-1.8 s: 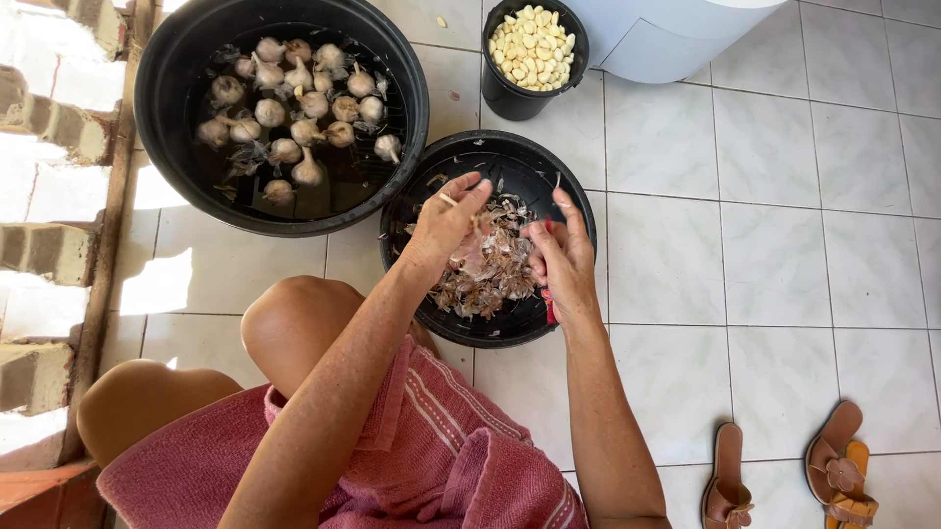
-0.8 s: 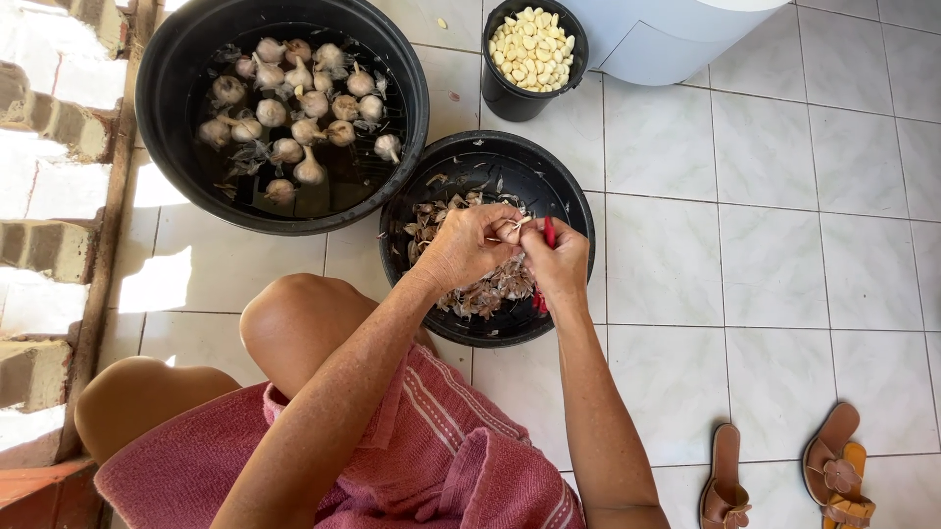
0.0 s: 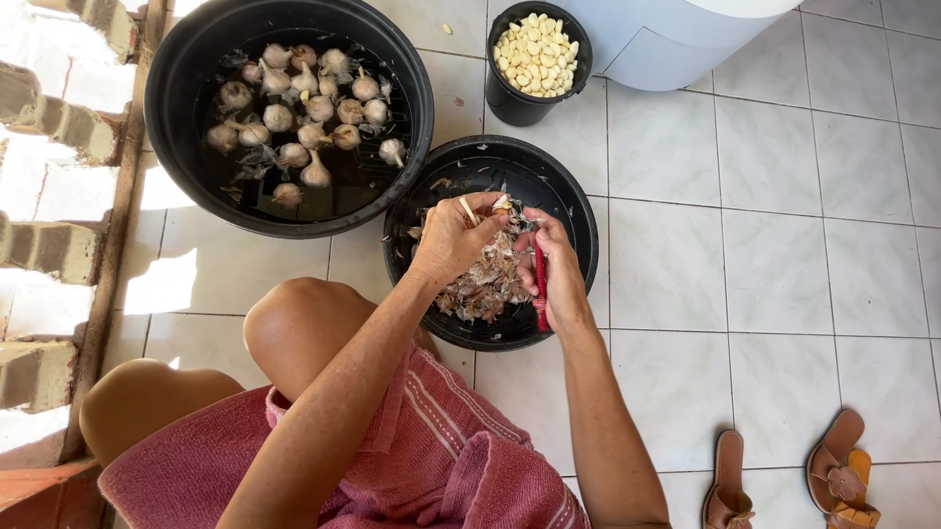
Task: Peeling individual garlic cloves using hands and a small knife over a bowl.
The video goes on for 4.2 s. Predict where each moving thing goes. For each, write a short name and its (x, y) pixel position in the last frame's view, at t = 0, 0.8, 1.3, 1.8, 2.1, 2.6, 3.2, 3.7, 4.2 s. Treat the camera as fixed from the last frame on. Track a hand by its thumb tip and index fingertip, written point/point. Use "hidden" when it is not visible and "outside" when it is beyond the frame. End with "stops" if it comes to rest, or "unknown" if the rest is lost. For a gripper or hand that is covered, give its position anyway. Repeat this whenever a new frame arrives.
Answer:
red-handled small knife: (540, 270) (532, 244) (530, 244) (543, 275) (544, 272) (549, 269) (534, 280) (533, 276) (532, 236)
partial garlic bulb with stalk: (479, 223) (487, 229) (490, 232) (475, 229) (481, 224) (462, 220) (459, 222) (460, 219) (467, 224)
garlic clove: (501, 212) (513, 222) (514, 224) (513, 229) (526, 215) (507, 210) (508, 220) (491, 212) (510, 217)
left hand: (504, 222)/(504, 202) (514, 231)/(514, 217) (510, 234)/(511, 222) (508, 238)/(513, 222) (517, 231)/(511, 208) (508, 212)/(504, 201) (504, 212)/(506, 218) (495, 199)/(505, 208) (508, 215)/(518, 202)
right hand: (538, 230)/(526, 213) (523, 242)/(520, 212) (520, 243)/(519, 219) (533, 231)/(522, 222) (552, 219)/(537, 212) (544, 223)/(540, 203) (540, 230)/(525, 225) (545, 227)/(527, 212) (531, 248)/(535, 210)

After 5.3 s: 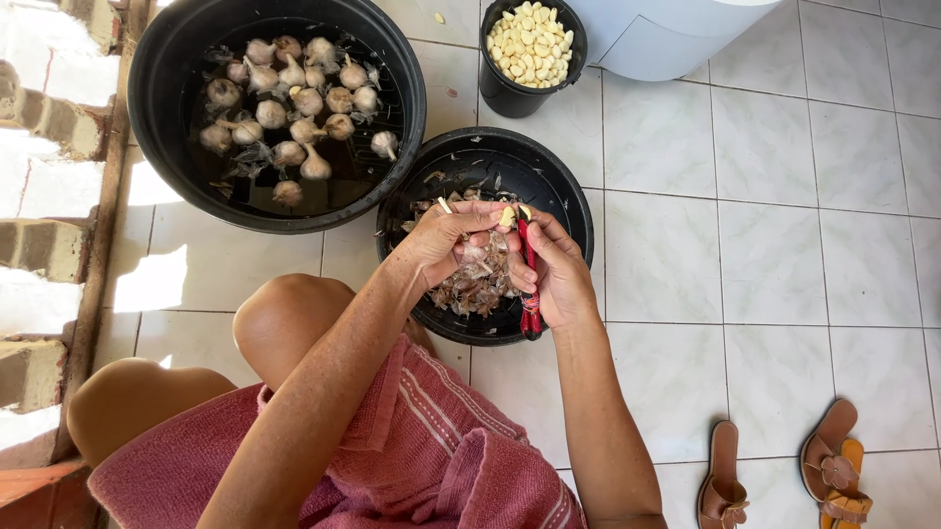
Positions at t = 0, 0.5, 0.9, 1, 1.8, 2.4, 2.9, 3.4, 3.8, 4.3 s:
red-handled small knife: (528, 270) (522, 248) (541, 262) (544, 264) (552, 199) (547, 240) (531, 263) (513, 285) (523, 276) (534, 276)
partial garlic bulb with stalk: (456, 220) (464, 223) (465, 222) (464, 222) (469, 218) (492, 219) (507, 230) (507, 229) (474, 207) (471, 216)
garlic clove: (507, 217) (506, 220) (513, 223) (509, 220) (523, 159) hidden hidden hidden hidden hidden
garlic clove: hidden hidden hidden hidden hidden hidden hidden hidden (538, 233) (503, 213)
left hand: (502, 214)/(508, 207) (504, 213)/(507, 207) (507, 220)/(514, 212) (504, 217)/(513, 208) (490, 237)/(485, 219) (496, 235)/(499, 206) (517, 246)/(513, 214) (525, 243)/(516, 213) (495, 211)/(495, 197) (505, 220)/(500, 215)
right hand: (532, 226)/(517, 211) (506, 241)/(515, 210) (547, 219)/(537, 202) (545, 219)/(536, 202) (525, 160)/(534, 155) (506, 221)/(512, 213) (515, 230)/(516, 231) (520, 227)/(517, 233) (541, 226)/(535, 228) (528, 237)/(526, 214)

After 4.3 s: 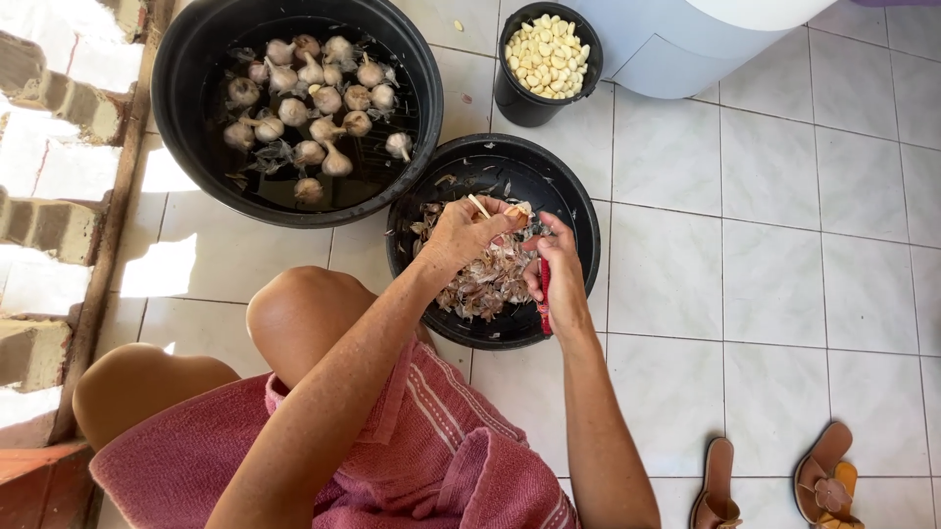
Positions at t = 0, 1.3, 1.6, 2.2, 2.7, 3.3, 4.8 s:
red-handled small knife: (544, 278) (534, 251) (539, 276) (563, 268) (553, 289) (559, 267) (572, 246)
partial garlic bulb with stalk: (485, 216) (498, 225) (504, 227) (492, 214) (493, 219) (495, 224) (488, 216)
garlic clove: (516, 215) (518, 223) (517, 220) (542, 211) (519, 221) (525, 231) (520, 222)
left hand: (518, 221)/(513, 216) (521, 234)/(521, 219) (515, 232)/(518, 224) (524, 218)/(522, 205) (532, 238)/(525, 215) (534, 244)/(528, 220) (521, 228)/(519, 214)
right hand: (540, 239)/(539, 216) (529, 246)/(527, 220) (531, 236)/(526, 214) (561, 228)/(554, 204) (558, 237)/(537, 218) (539, 231)/(537, 228) (542, 238)/(539, 226)

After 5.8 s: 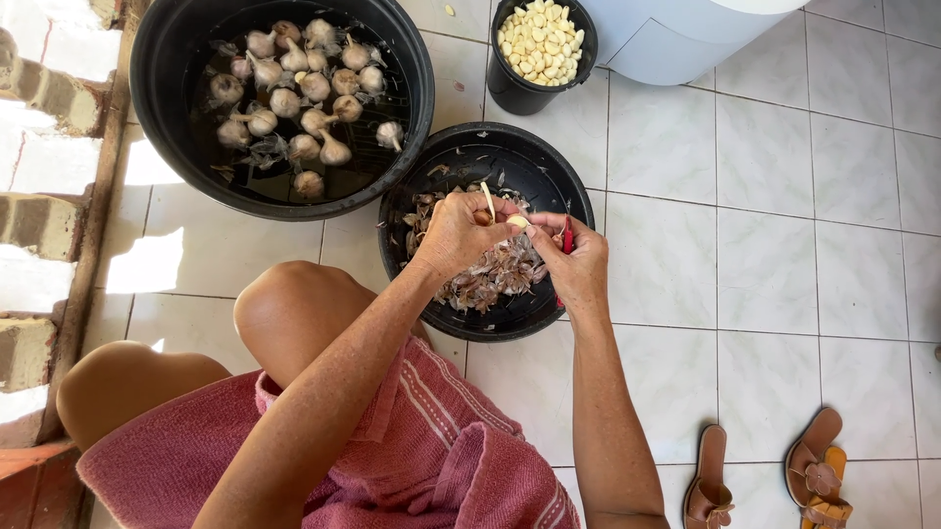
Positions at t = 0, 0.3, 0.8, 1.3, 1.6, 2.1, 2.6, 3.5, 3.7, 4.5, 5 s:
red-handled small knife: (566, 244) (569, 241) (571, 242) (595, 242) (570, 265) (541, 274) (561, 261) (560, 252) (552, 267) (563, 256) (576, 254)
left hand: (524, 232)/(520, 216) (522, 235)/(520, 222) (532, 227)/(524, 227) (505, 217)/(525, 209) (508, 224)/(522, 212) (534, 237)/(529, 212) (523, 241)/(530, 216) (527, 231)/(519, 215) (523, 221)/(521, 218) (516, 212)/(517, 209) (521, 224)/(521, 216)
right hand: (530, 231)/(535, 218) (536, 234)/(535, 229) (528, 231)/(535, 229) (569, 224)/(566, 218) (557, 218)/(551, 225) (537, 217)/(541, 216) (533, 228)/(533, 230) (527, 236)/(530, 232) (529, 241)/(529, 237) (548, 219)/(534, 231) (547, 223)/(543, 218)

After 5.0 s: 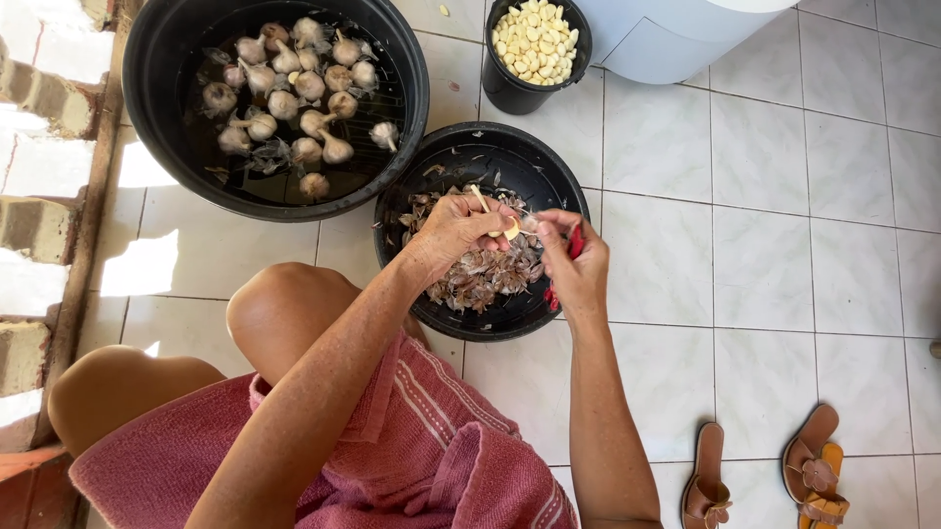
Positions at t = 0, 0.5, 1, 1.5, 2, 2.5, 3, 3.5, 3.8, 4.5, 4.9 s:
red-handled small knife: (570, 253) (574, 241) (560, 248) (569, 244) (522, 274) (502, 283) (544, 213) (543, 250) (550, 251) (553, 262) (538, 266)
partial garlic bulb with stalk: (484, 209) (479, 208) (480, 208) (483, 212) (493, 234) (467, 211) (464, 208) (492, 227) (474, 217) (491, 227) (474, 217)
garlic clove: (510, 229) (509, 220) (516, 217) (520, 225) (519, 236) (502, 268) hidden hidden hidden hidden hidden
garlic clove: (494, 232) (492, 227) (497, 225) (502, 222) (506, 249) (490, 260) hidden hidden hidden hidden hidden
left hand: (516, 223)/(516, 215) (513, 217)/(519, 203) (518, 214)/(517, 206) (521, 230)/(530, 208) (507, 239)/(526, 227) (479, 227)/(486, 220) (488, 239)/(486, 217) (504, 243)/(505, 197) (511, 218)/(510, 213) (497, 235)/(513, 207) (515, 223)/(514, 214)
right hand: (541, 222)/(538, 217) (545, 225)/(549, 220) (529, 231)/(530, 226) (554, 238)/(544, 231) (536, 228)/(517, 225) (502, 250)/(489, 245) (545, 166)/(533, 159) (510, 225)/(511, 221) (529, 217)/(527, 215) (516, 237)/(519, 241) (527, 218)/(520, 221)

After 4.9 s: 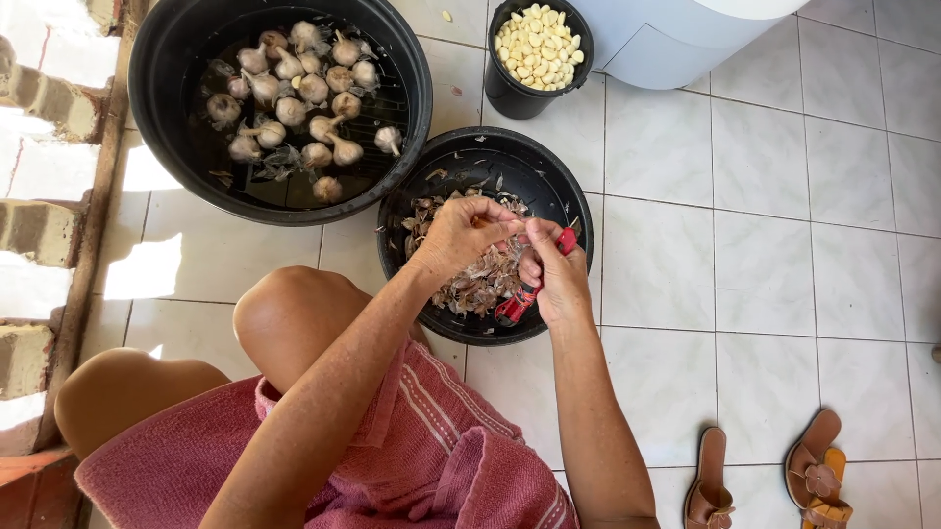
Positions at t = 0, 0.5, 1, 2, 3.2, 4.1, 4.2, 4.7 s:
red-handled small knife: (543, 270) (537, 285) (536, 285) (531, 270) (518, 243) (519, 244) (531, 231) (545, 276)
garlic clove: (518, 228) (509, 210) (511, 211) (513, 212) (501, 215) (502, 218) (507, 217) (513, 226)
left hand: (520, 228)/(519, 218) (508, 207)/(508, 205) (511, 209)/(513, 207) (512, 215)/(512, 207) (502, 203)/(502, 201) (503, 205)/(507, 203) (507, 207)/(510, 202) (509, 227)/(512, 199)
right hand: (532, 222)/(524, 225) (532, 238)/(526, 202) (521, 239)/(519, 205) (525, 233)/(519, 208) (514, 247)/(521, 208) (524, 241)/(513, 217) (549, 228)/(541, 201) (538, 241)/(525, 222)

